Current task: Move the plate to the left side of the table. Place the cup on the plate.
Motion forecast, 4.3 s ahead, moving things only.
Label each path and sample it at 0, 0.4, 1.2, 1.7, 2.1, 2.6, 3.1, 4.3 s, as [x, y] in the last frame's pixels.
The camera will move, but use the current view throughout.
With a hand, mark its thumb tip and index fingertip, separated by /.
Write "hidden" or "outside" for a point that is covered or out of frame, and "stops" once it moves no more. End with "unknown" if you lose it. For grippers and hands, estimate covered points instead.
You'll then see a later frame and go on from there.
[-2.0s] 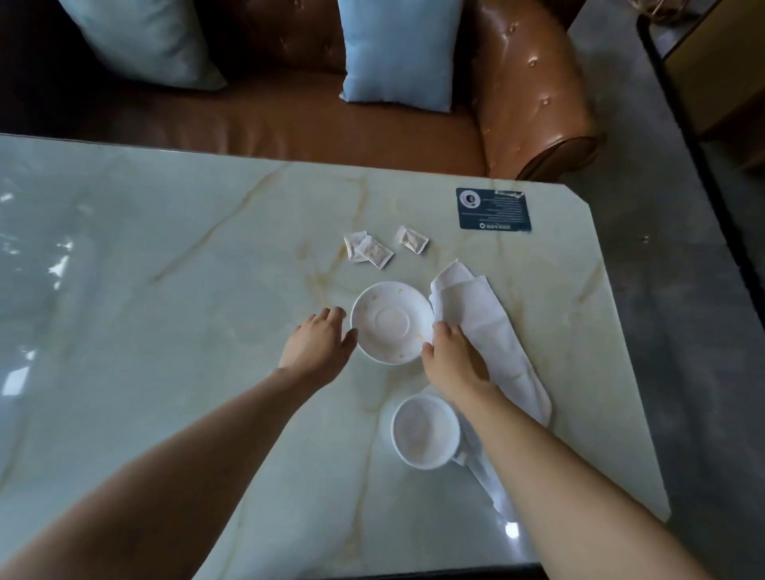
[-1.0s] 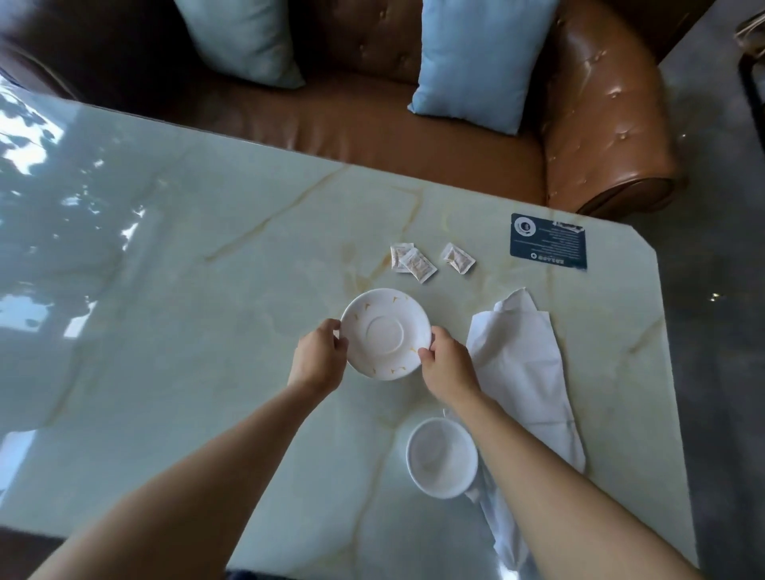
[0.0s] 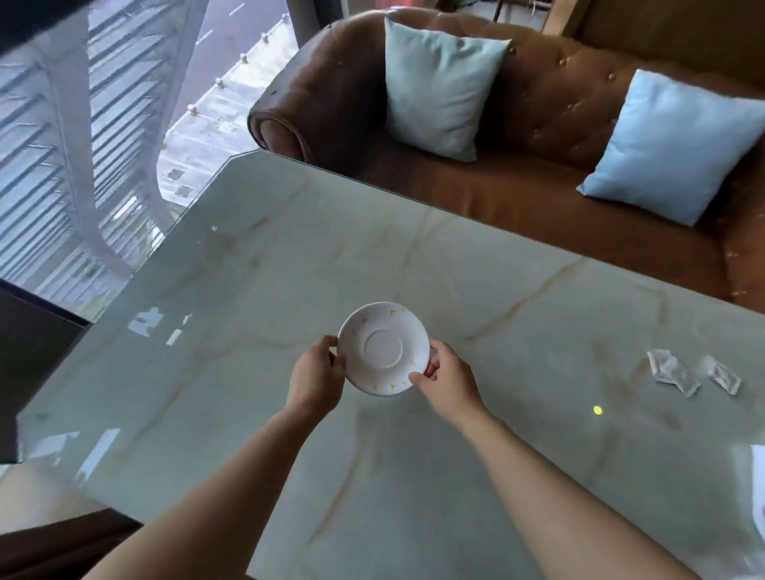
white saucer: [384, 348] [358, 309] [354, 295] stops
white cup: outside outside outside outside outside outside [674, 521] [347, 286]
left hand: [338, 355]/[340, 347] [317, 311]/[320, 304] [355, 359]/[335, 350] [538, 495]/[506, 439] [572, 528]/[528, 447] [569, 525]/[526, 446] [511, 481]/[490, 424] [338, 377]/[295, 351]
right hand: [412, 375]/[420, 350] [380, 333]/[390, 314] [421, 366]/[441, 346] [648, 536]/[692, 522] outside outside [637, 547]/[688, 507] [339, 319]/[378, 276]

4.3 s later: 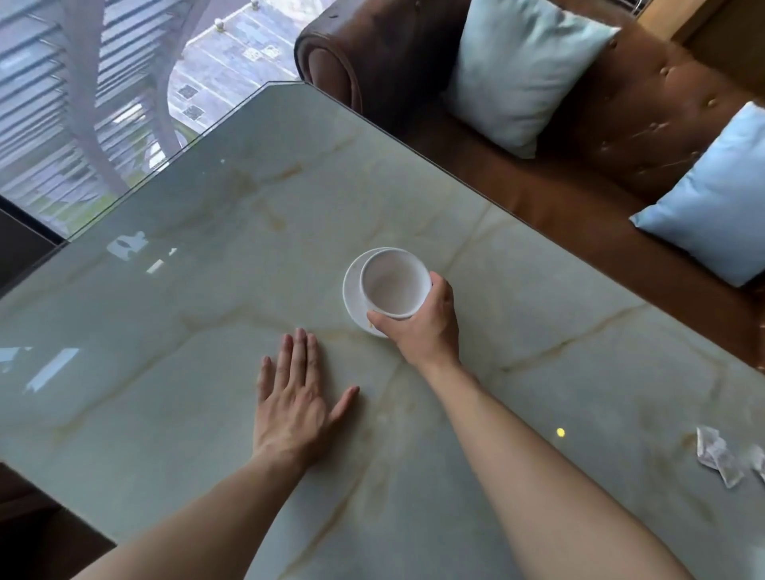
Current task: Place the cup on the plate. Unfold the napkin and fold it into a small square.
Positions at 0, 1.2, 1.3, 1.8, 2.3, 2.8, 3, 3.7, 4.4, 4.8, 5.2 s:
white cloth napkin: outside outside outside outside outside outside outside outside [649, 420] outside [620, 371]
left hand: [350, 383]/[304, 339] [530, 492]/[511, 430] [566, 527]/[546, 456] outside outside outside outside outside [707, 303]/[697, 309] outside [549, 342]/[555, 363]
right hand: [370, 317]/[424, 275] [626, 560]/[649, 546] outside outside outside outside outside outside outside outside outside

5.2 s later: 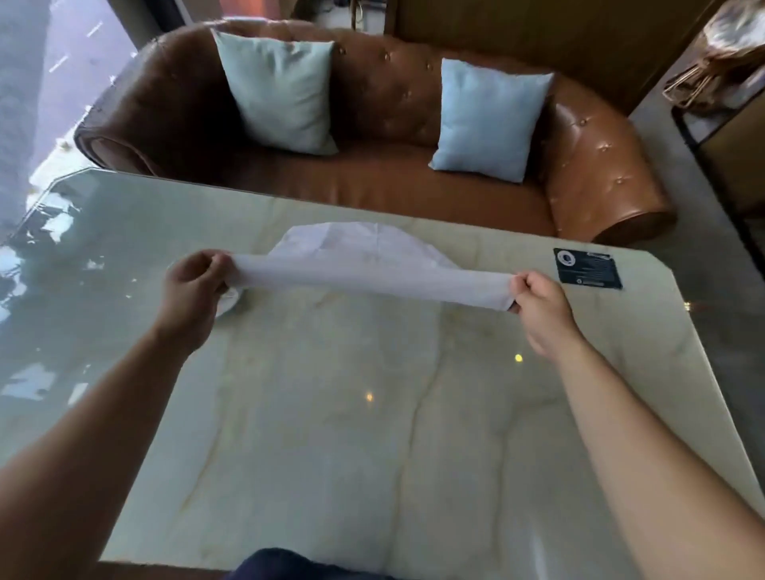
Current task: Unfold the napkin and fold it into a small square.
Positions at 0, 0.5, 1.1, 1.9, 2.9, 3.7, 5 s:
white cloth napkin: [368, 265] [354, 382] [353, 379] [353, 343] [351, 335] [356, 339] [318, 340]
left hand: [229, 257]/[236, 267] [224, 437]/[233, 442] [236, 388]/[241, 398] [256, 317]/[256, 325] [348, 376]/[341, 348] [323, 369]/[299, 339] [321, 311]/[312, 326]
right hand: [509, 282]/[505, 289] [474, 439]/[472, 452] [474, 394]/[471, 403] [456, 326]/[455, 335] [359, 382]/[362, 351] [453, 388]/[474, 374] [315, 390]/[322, 390]

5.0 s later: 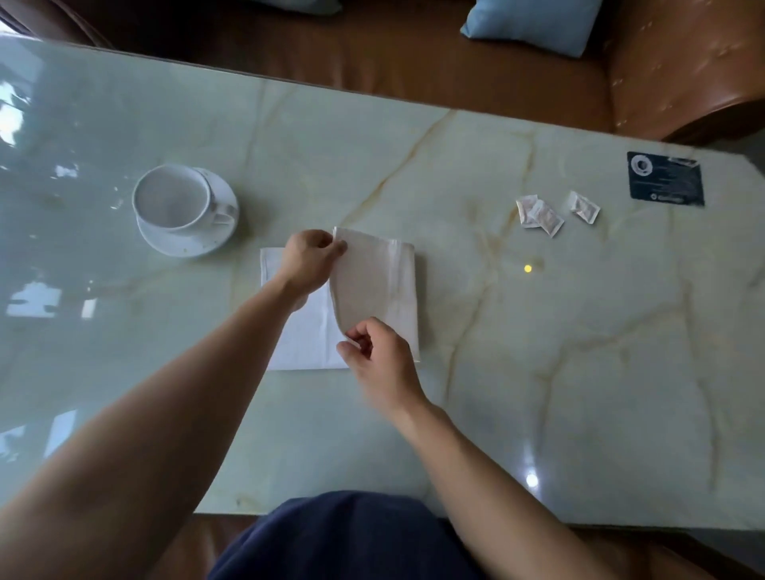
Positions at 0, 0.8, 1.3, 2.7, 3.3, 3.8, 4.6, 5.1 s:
white cloth napkin: [353, 301] [323, 308] [322, 305] [320, 309] [321, 310] [319, 328] [323, 342] [323, 348]
left hand: [341, 243]/[331, 263] [273, 262]/[272, 265] [302, 311]/[287, 280] [309, 261]/[301, 240] [309, 257]/[309, 241] [280, 297]/[282, 288] [280, 370]/[282, 364] [295, 372]/[289, 355]
right hand: [343, 345]/[352, 346] [266, 365]/[276, 363] [343, 327]/[346, 300] [367, 270]/[376, 244] [374, 260]/[379, 254] [383, 301]/[389, 294] [377, 370]/[385, 365] [374, 359]/[380, 348]

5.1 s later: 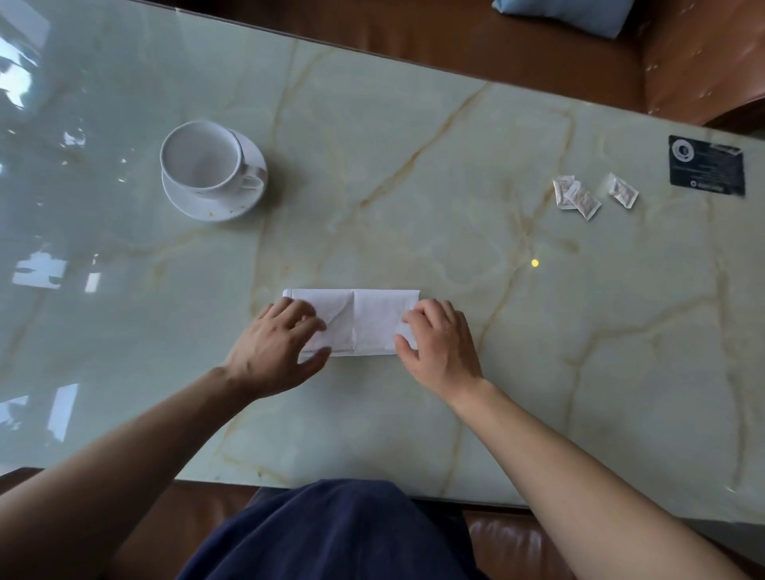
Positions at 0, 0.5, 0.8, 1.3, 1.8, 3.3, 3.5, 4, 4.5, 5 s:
white cloth napkin: [353, 322] [354, 323] [354, 323] [355, 322] [358, 302] [322, 305] [328, 304] [317, 314] [263, 294] [213, 258]
left hand: [324, 344]/[317, 328] [351, 335]/[325, 290] [355, 336]/[339, 287] [363, 338]/[349, 286] [365, 313]/[344, 268] [319, 314]/[297, 275] [325, 303]/[302, 263] [305, 279]/[297, 295] [214, 278]/[221, 305] [169, 254]/[172, 259]
right hand: [404, 335]/[411, 324] [379, 333]/[400, 289] [394, 322]/[409, 285] [400, 310]/[415, 305] [412, 298]/[426, 304] [329, 320]/[335, 277] [346, 311]/[361, 297] [335, 311]/[348, 310] [285, 303]/[289, 307] [217, 286]/[227, 279]

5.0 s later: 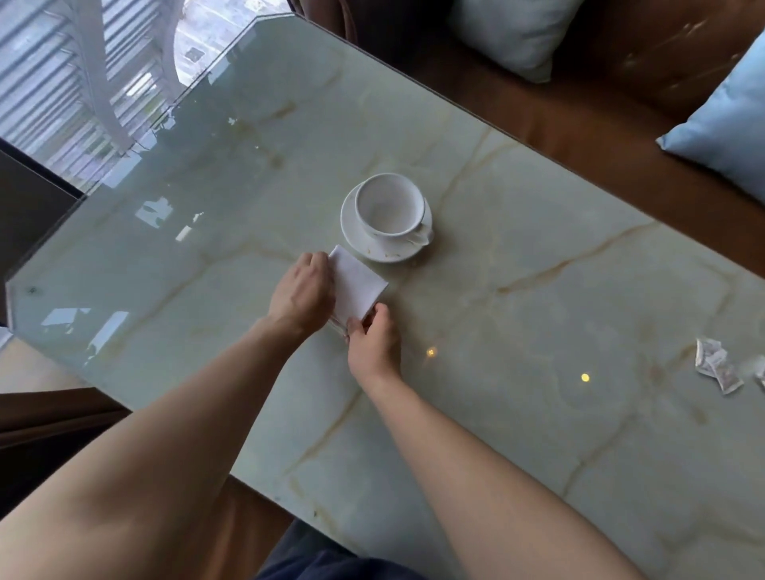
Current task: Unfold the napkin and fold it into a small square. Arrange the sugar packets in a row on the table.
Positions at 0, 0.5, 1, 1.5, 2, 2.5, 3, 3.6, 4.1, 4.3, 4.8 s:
white cloth napkin: [351, 288] [341, 282] [335, 286] [335, 286] [335, 286] hidden hidden hidden hidden hidden hidden
sugar packet: [708, 355] [708, 355] [708, 355] [708, 355] [708, 355] [708, 355] [693, 358] [685, 363] [678, 368] [680, 382] [671, 380]
sugar packet: [724, 371] [724, 371] [724, 371] [724, 371] [724, 371] [724, 371] [727, 380] [742, 385] [728, 388] [716, 387] [695, 383]
left hand: [323, 273]/[321, 277] [330, 304]/[321, 266] [361, 315]/[343, 274] [571, 386]/[551, 345] [698, 398]/[683, 368] [699, 383]/[715, 358] [706, 376]/[690, 357] [688, 366]/[695, 344] [686, 367]/[691, 353] [695, 383]/[699, 367] [698, 383]/[696, 369]
right hand: [354, 319]/[361, 315] [346, 312]/[375, 277] [396, 324]/[412, 287] [629, 415]/[638, 392] [752, 424]/[757, 410] [728, 388]/[737, 383] [741, 402]/[744, 395] outside/[753, 398] [752, 414]/[750, 390] [752, 408]/[742, 386] outside

